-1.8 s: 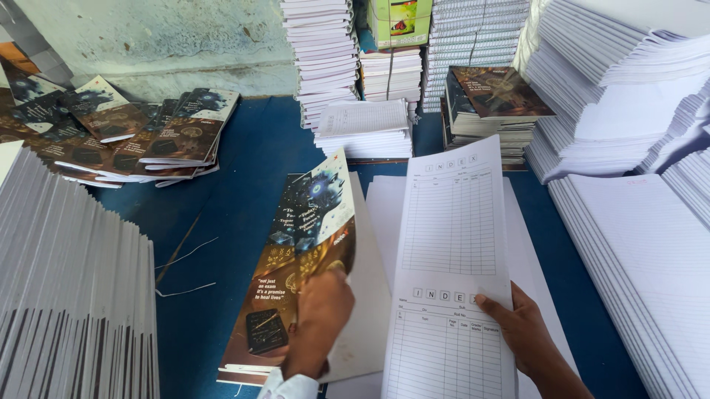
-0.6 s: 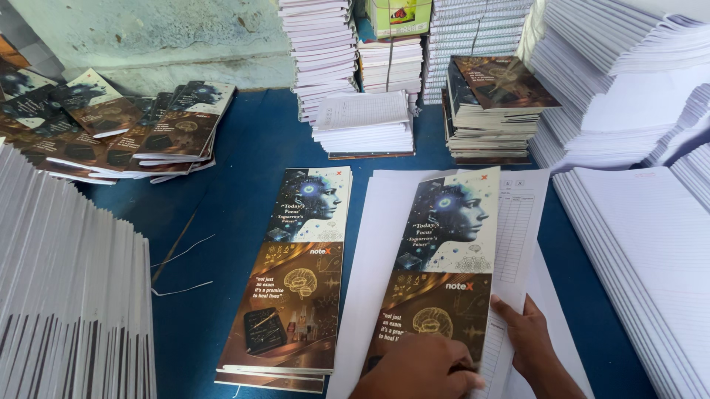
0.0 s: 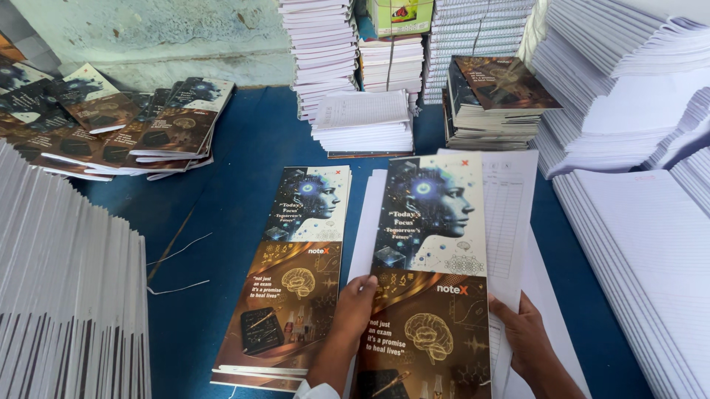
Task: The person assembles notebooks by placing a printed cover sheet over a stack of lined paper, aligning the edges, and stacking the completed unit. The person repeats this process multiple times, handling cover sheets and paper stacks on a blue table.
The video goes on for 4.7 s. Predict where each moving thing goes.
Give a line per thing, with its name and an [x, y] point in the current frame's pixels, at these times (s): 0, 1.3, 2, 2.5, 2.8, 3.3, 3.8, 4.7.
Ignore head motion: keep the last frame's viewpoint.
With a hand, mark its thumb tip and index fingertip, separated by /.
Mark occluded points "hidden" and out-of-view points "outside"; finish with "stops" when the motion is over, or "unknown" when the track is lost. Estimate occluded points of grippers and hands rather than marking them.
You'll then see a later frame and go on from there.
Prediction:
printed noteX cover sheet: [427, 277] [445, 272] [451, 274] [454, 272] [453, 273] [450, 272] [443, 275] [467, 262]
paper bundle with index page: [506, 260] [521, 248] hidden hidden hidden hidden hidden hidden
left hand: [372, 278]/[375, 281] [368, 258]/[386, 263] [373, 262]/[391, 264] [381, 260]/[397, 266] [387, 261]/[401, 261] [407, 279]/[403, 261] [402, 281]/[397, 263] [418, 278]/[410, 241]
right hand: [491, 297]/[486, 291] [494, 306]/[484, 284] [494, 301]/[483, 294] [497, 304]/[488, 292] [509, 291]/[491, 291] [507, 287]/[490, 291] [523, 271]/[496, 279] [519, 271]/[518, 239]

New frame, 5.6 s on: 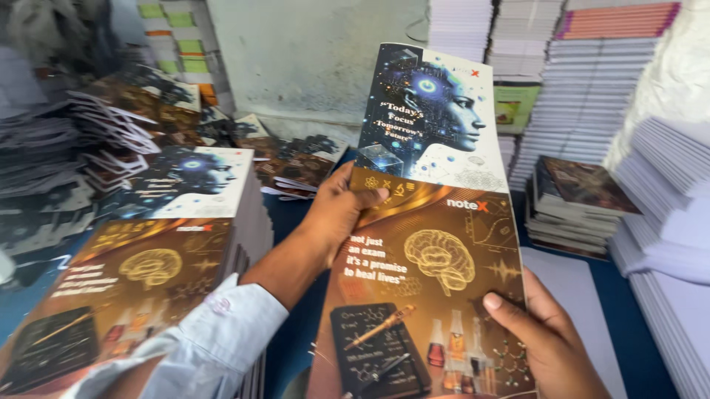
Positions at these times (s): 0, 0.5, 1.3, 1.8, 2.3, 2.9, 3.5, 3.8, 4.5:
printed noteX cover sheet: [427, 216] [233, 204] [119, 231] [118, 242] [121, 245] [128, 254] [115, 260] [126, 257] [141, 221]
left hand: [387, 191]/[385, 167] [212, 176]/[220, 158] [112, 205]/[111, 191] [101, 225]/[78, 214] [109, 224]/[82, 211] [119, 235]/[88, 241] [97, 240]/[95, 255] [111, 241]/[86, 248] [312, 199]/[301, 160]
right hand: [492, 299]/[484, 262] [304, 287]/[309, 234] [168, 277]/[179, 251] [158, 287]/[171, 262] [163, 287]/[183, 266] [160, 298]/[188, 266] [158, 305]/[216, 246] [167, 291]/[215, 245] [378, 254]/[390, 248]

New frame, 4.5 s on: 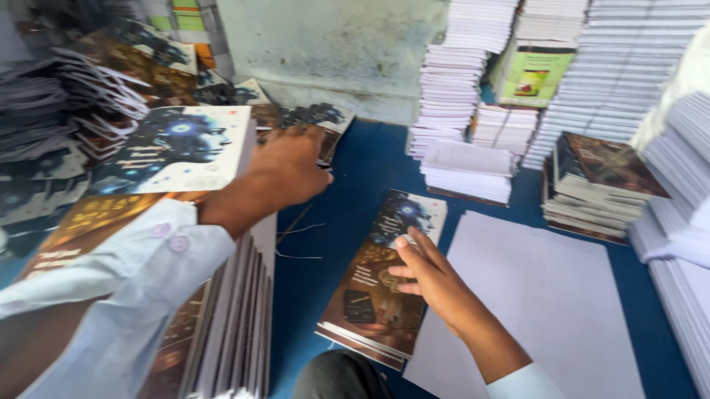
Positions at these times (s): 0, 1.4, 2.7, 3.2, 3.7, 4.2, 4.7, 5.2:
white index sheet: [527, 305] [527, 305] [557, 333] [558, 330] [559, 326] [562, 329] stops
folded bundle of lined paper: [693, 305] [693, 305] [693, 305] [693, 305] [693, 305] [693, 305] [693, 305] outside
left hand: [328, 178]/[316, 134] [452, 340]/[442, 325] [463, 344]/[442, 335] [470, 338]/[464, 335] [471, 342]/[465, 343] stops
right hand: [402, 240]/[411, 232] [529, 377]/[543, 370] outside/[557, 389] outside/[558, 389] [544, 398]/[565, 386] [618, 390]/[649, 373] outside outside

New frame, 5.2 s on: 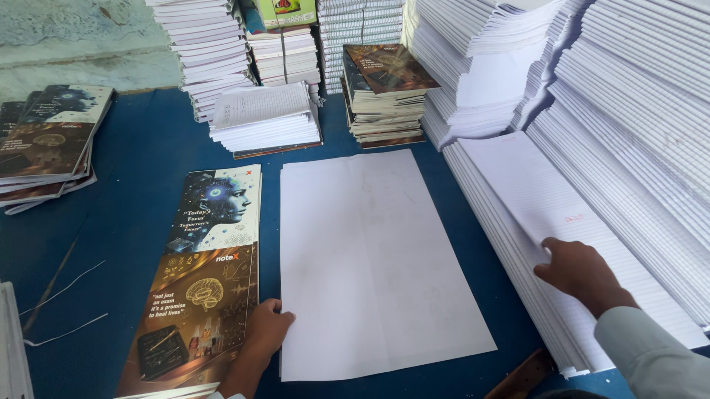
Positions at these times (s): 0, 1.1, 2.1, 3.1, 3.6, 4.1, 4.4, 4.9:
white index sheet: [372, 253] [370, 254] [366, 257] [317, 273] [313, 263] [347, 238] [372, 257] [377, 256]
folded bundle of lined paper: [560, 231] [546, 238] [535, 243] [391, 264] [380, 250] [389, 245] [410, 243] [413, 279]
left hand: [293, 314]/[287, 310] [290, 314]/[279, 302] [286, 310]/[280, 309] [273, 295]/[268, 276] [287, 289]/[288, 270] [367, 290]/[360, 271] [345, 288]/[343, 281] [337, 294]/[327, 285]
right hand: [541, 271]/[551, 250] [544, 266]/[597, 274] [572, 241]/[579, 238] [428, 263]/[435, 258] [415, 262]/[420, 259] [410, 265]/[412, 264] [410, 269]/[414, 267] [407, 267]/[411, 259]

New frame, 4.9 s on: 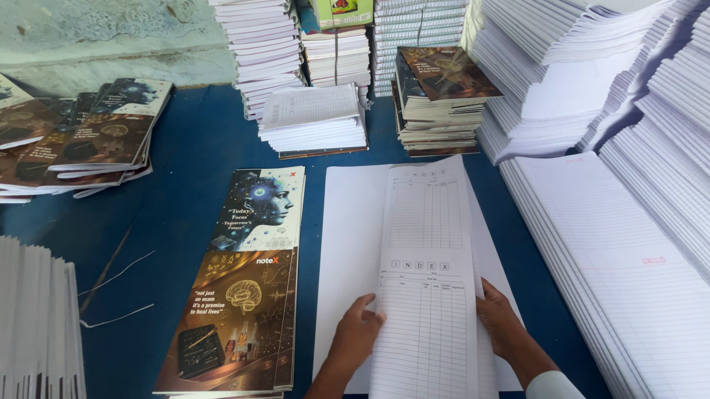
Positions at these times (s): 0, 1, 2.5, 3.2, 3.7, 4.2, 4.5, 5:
white index sheet: [427, 277] [402, 253] [395, 246] [394, 248] [394, 251] [390, 259] [390, 259] [417, 266]
left hand: [382, 314]/[370, 301] [349, 250]/[358, 248] [330, 240]/[347, 246] [328, 241]/[348, 247] [336, 245]/[340, 252] [347, 255]/[353, 257] [352, 253]/[358, 253] [370, 264]/[376, 264]
right hand: [459, 293]/[464, 283] [453, 284]/[448, 269] [456, 287]/[453, 267] [454, 288]/[451, 267] [451, 290]/[446, 266] [441, 295]/[431, 282] [439, 298]/[432, 285] [447, 288]/[459, 259]

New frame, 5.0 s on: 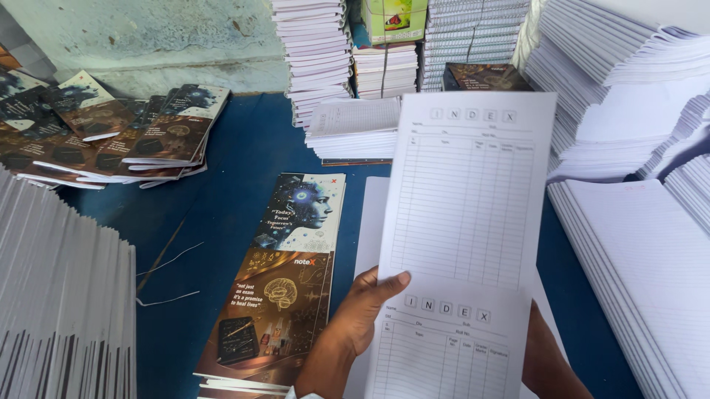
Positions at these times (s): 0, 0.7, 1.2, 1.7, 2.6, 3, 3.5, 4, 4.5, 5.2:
white index sheet: [455, 283] [434, 296] [446, 306] [453, 311] [448, 309] [450, 311] [457, 315] [470, 311] [476, 310] [483, 306]
printed noteX cover sheet: [280, 266] [280, 266] [280, 266] [280, 266] [280, 266] [280, 266] [280, 266] [288, 270] [312, 265] [420, 261]
left hand: [409, 276]/[414, 276] [399, 277]/[402, 279] [391, 312]/[399, 311] [412, 325]/[416, 332] [406, 329]/[408, 337] [361, 309]/[357, 316] [333, 331]/[287, 308] [322, 319]/[315, 325] [344, 302]/[341, 302] [412, 335]/[414, 336]
right hand: [485, 309]/[499, 280] [470, 303]/[477, 297] [479, 310]/[490, 304] [485, 317]/[489, 318] [477, 327]/[484, 326] [478, 326]/[486, 320] [488, 335]/[494, 326] [502, 330]/[506, 319] [509, 326]/[513, 316] [514, 324]/[520, 312]

